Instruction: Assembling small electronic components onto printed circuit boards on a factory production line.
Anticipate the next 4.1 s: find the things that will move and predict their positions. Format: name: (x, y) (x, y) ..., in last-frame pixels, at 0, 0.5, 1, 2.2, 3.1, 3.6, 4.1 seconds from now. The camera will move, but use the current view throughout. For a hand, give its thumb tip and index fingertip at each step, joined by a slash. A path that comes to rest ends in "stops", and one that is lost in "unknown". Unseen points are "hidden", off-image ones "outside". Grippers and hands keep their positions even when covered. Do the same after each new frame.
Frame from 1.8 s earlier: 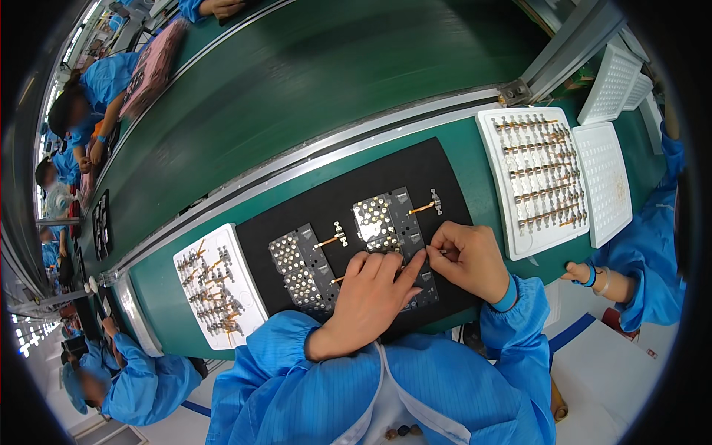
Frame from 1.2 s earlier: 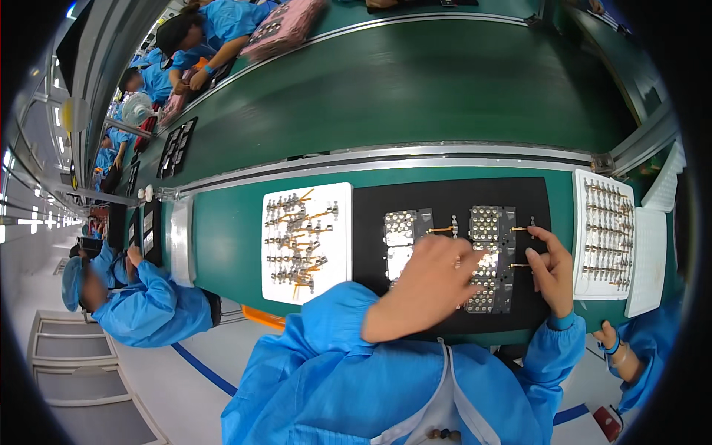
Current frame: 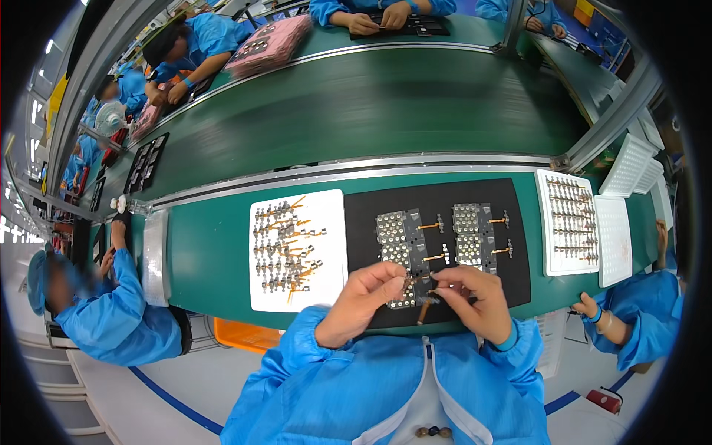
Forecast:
orange flex cable with metal contacts: (426, 304) (428, 290) (433, 290) (436, 291) (471, 302) (507, 282) (505, 287)
left hand: (396, 278)/(407, 279) (416, 285)/(425, 284) (426, 297)/(428, 286) (341, 259)/(336, 249) (456, 307)/(462, 294) (471, 308)/(485, 292) (465, 313)/(488, 293)
right hand: (443, 292)/(439, 274) (434, 286)/(429, 277) (440, 278)/(433, 273) (430, 295)/(431, 289) (466, 309)/(462, 307) (503, 284)/(504, 283) (498, 291)/(501, 289)

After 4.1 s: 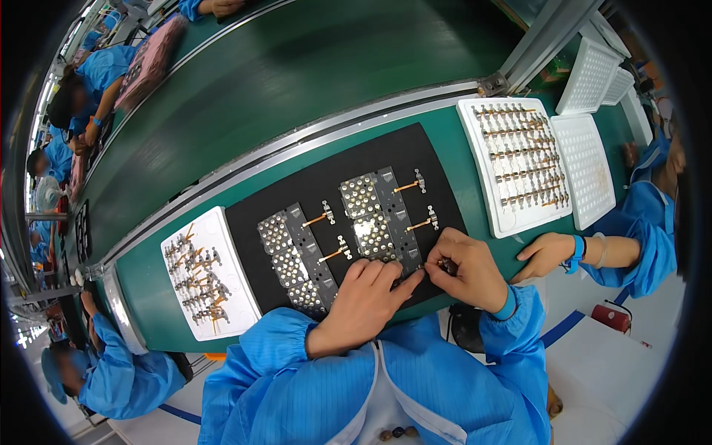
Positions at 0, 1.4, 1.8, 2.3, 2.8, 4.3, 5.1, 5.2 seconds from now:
black tray with circuit boards: (343, 225) (343, 225) (343, 225) (343, 225) (343, 225) (559, 181) (379, 182) (344, 187)
orange flex cable with metal contacts: (426, 221) (426, 221) (426, 221) (426, 221) (426, 221) (604, 247) (505, 209) (477, 200)
orange flex cable with metal contacts: (439, 264) (441, 263) (442, 264) (438, 259) (438, 259) (588, 264) (498, 267) (476, 269)
left hand: (400, 298)/(421, 273) (398, 294)/(418, 271) (406, 299)/(421, 267) (408, 302)/(419, 269) (371, 326)/(365, 309) (162, 328)/(164, 336) (203, 251)/(228, 229) (202, 219)/(234, 207)
right hand: (433, 269)/(436, 265) (431, 269)/(436, 263) (432, 268)/(436, 263) (457, 248)/(463, 223) (458, 225)/(471, 199) (606, 259)/(600, 238) (540, 211)/(518, 192) (519, 189)/(492, 172)

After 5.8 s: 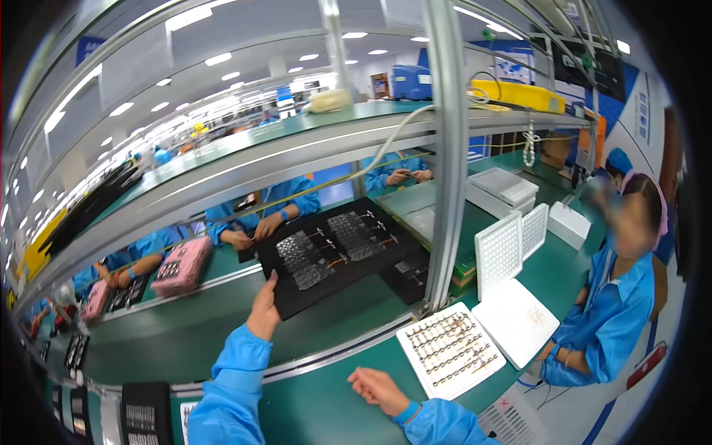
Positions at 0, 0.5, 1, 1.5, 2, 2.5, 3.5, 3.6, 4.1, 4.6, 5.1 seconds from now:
black tray with circuit boards: (337, 247) (426, 224) (428, 218) (428, 218) (428, 218) (428, 218) hidden hidden hidden hidden hidden
black tray with circuit boards: (146, 423) (146, 423) (146, 423) (146, 423) (146, 423) (173, 419) (271, 392) (293, 399) (336, 417) (336, 435) hidden
left hand: (274, 270)/(289, 270) (394, 233)/(405, 237) (242, 279)/(232, 274) outside outside outside (232, 434)/(237, 427) (260, 441)/(262, 433) outside outside outside
right hand: (360, 368)/(350, 381) (346, 384)/(341, 389) (341, 374)/(337, 385) (342, 375)/(342, 381) (285, 409)/(289, 411) (274, 416)/(280, 419) (328, 400)/(331, 376) (349, 396)/(353, 374) (387, 385)/(390, 375) (380, 391)/(385, 374) (490, 398)/(483, 379)

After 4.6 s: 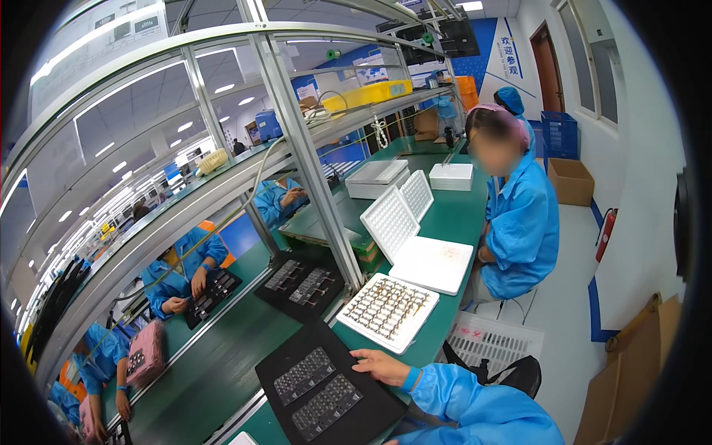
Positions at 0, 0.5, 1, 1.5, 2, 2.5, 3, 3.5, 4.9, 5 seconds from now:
black tray with circuit boards: (320, 390) (388, 346) (416, 274) (473, 207) stops
left hand: outside/(394, 443) outside/(400, 441) outside/(395, 436) (388, 443)/(389, 430) (382, 444)/(383, 431) outside/(372, 433) outside/(367, 433) outside/(333, 434) outside outside
right hand: (352, 367)/(350, 356) (440, 321)/(426, 313) (457, 286)/(454, 277) (459, 335)/(457, 337) (374, 443)/(374, 442) outside/(373, 442) (375, 439)/(375, 435) (377, 434)/(377, 431) outside (422, 442)/(409, 442)

